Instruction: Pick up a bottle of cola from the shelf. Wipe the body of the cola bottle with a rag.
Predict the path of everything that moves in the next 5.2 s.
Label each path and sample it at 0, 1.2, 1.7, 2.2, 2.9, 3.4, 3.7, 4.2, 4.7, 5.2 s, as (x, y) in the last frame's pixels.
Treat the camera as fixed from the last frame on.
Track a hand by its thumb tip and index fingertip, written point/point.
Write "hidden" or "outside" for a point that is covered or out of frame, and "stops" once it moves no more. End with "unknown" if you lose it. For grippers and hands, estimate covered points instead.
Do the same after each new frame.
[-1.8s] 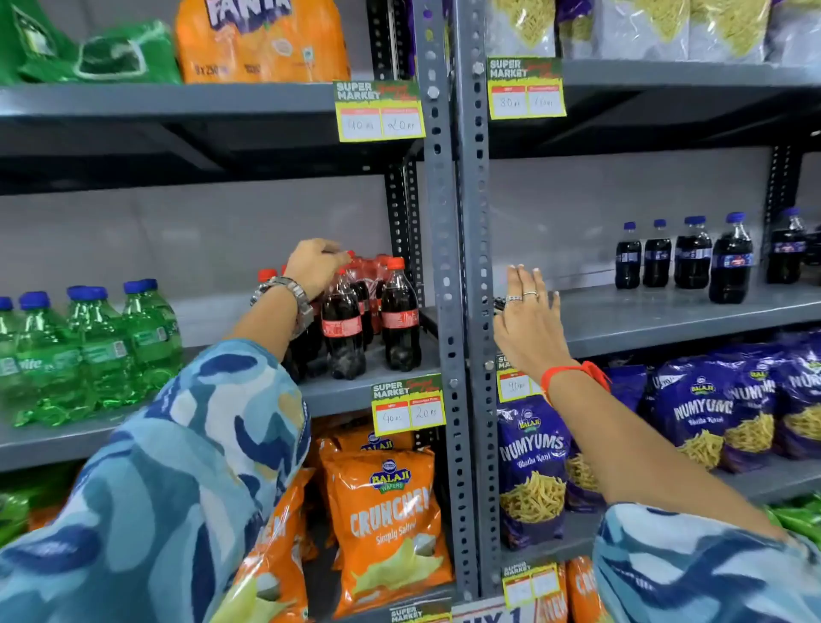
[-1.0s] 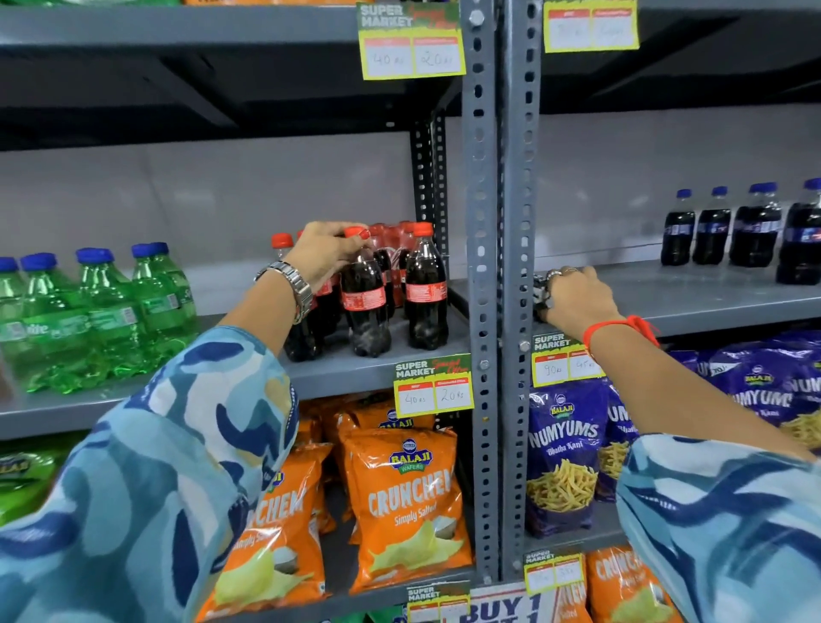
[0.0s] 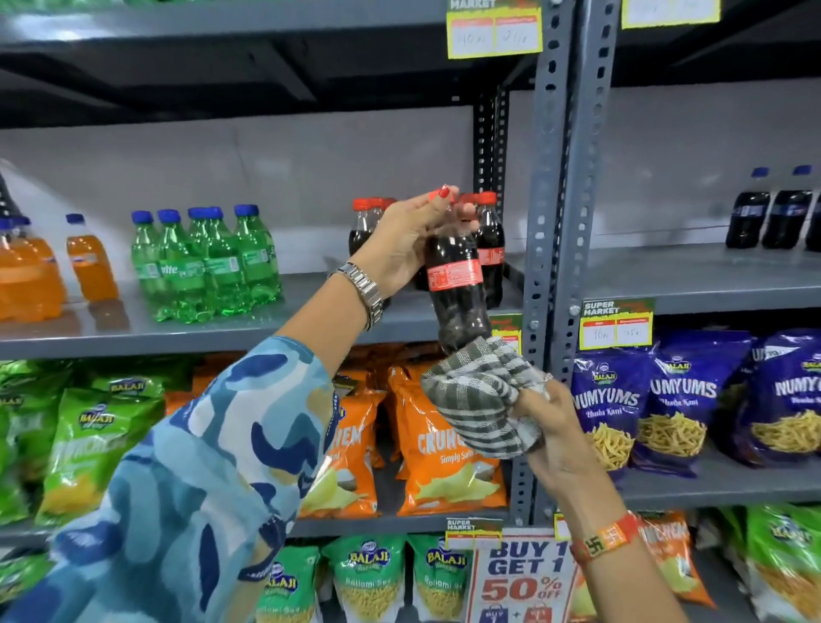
small cola bottle with red cap: (455, 275) (467, 358) (458, 340) (454, 342) (464, 347) (463, 349) (463, 348) (446, 360) (439, 374) (443, 372)
grey and white checkered rag: (485, 396) (524, 475) (490, 389) (498, 457) (495, 435) (501, 482) (499, 488) (472, 541) (498, 458) (482, 446)
left hand: (454, 198)/(462, 202) (458, 289)/(489, 297) (449, 277)/(481, 286) (441, 276)/(470, 282) (451, 285)/(474, 287) (453, 290)/(467, 290) (448, 287)/(468, 286) (436, 287)/(464, 299) (439, 299)/(472, 305) (447, 297)/(471, 311)
right hand: (493, 405)/(471, 372) (543, 503)/(513, 433) (495, 418)/(500, 350) (539, 470)/(493, 425) (479, 469)/(462, 455) (482, 526)/(461, 514) (507, 550)/(473, 516) (504, 573)/(444, 511) (522, 476)/(494, 404) (515, 476)/(479, 393)

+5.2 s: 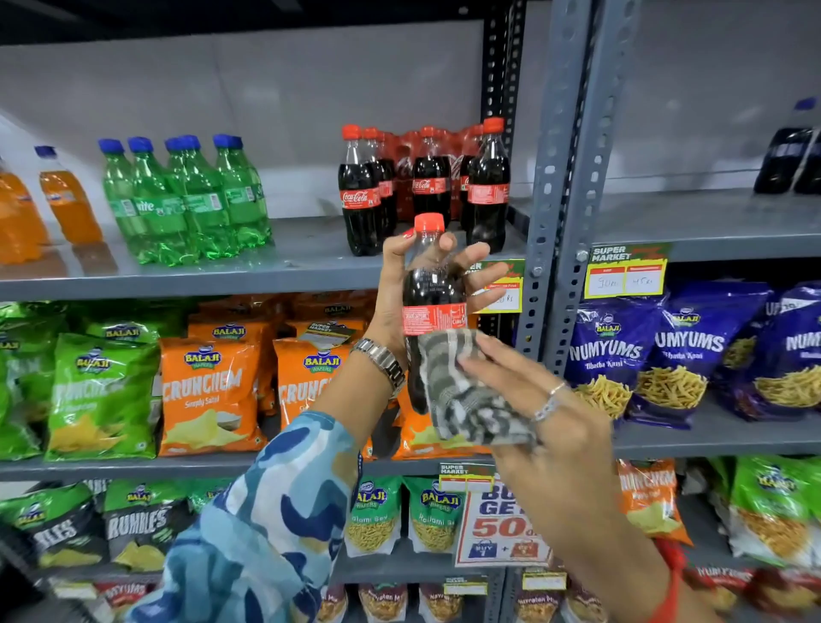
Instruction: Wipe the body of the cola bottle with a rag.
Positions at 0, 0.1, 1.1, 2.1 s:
grey and white checkered rag: (472, 393) (466, 446) (454, 427) hidden
left hand: (439, 233)/(466, 249) (438, 237)/(460, 255) (426, 231)/(454, 236) unknown
right hand: (505, 423)/(470, 337) (506, 472)/(454, 395) (472, 466)/(427, 422) unknown

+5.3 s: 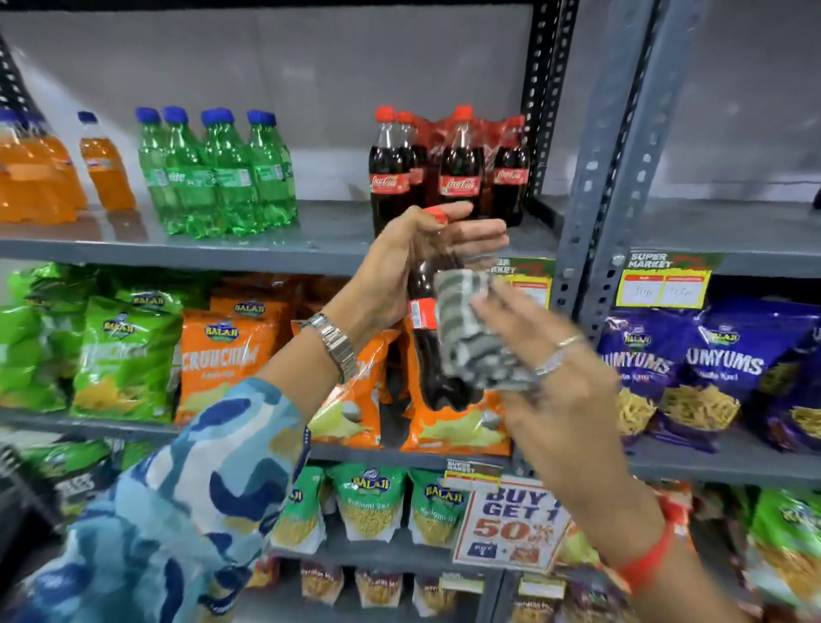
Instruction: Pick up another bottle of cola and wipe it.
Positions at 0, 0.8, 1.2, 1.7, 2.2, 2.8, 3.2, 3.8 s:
small cola bottle with red cap: (436, 312) (447, 332) (449, 342) (448, 362) (457, 376) (448, 399) (456, 409) (444, 378)
grey and white checkered rag: (481, 334) (429, 408) (427, 405) (437, 449) (455, 438) (524, 411) (486, 447) (436, 449)
left hand: (443, 226)/(471, 215) (449, 287)/(466, 282) (448, 307)/(463, 304) (455, 314)/(459, 317) (463, 327)/(464, 330) (448, 354)/(462, 344) (448, 365)/(451, 344) (443, 335)/(431, 320)
right hand: (487, 348)/(481, 260) (469, 451)/(424, 390) (464, 442)/(426, 393) (462, 505)/(416, 436) (434, 465)/(461, 385) (482, 422)/(514, 402) (466, 471)/(484, 412) (449, 468)/(435, 419)

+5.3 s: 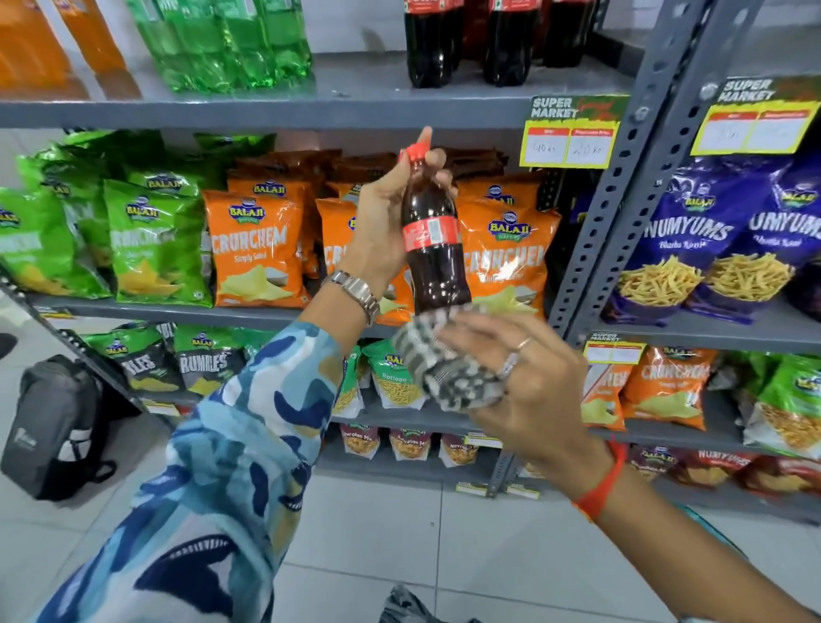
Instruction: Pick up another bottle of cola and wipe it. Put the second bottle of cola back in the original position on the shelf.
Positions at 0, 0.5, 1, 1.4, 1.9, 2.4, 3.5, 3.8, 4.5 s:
small cola bottle with red cap: (432, 235) (443, 231) (455, 226) (523, 115) outside outside outside outside outside
grey and white checkered rag: (449, 357) (461, 341) (474, 325) (482, 326) (510, 290) (558, 102) (581, 60) (662, 21) outside

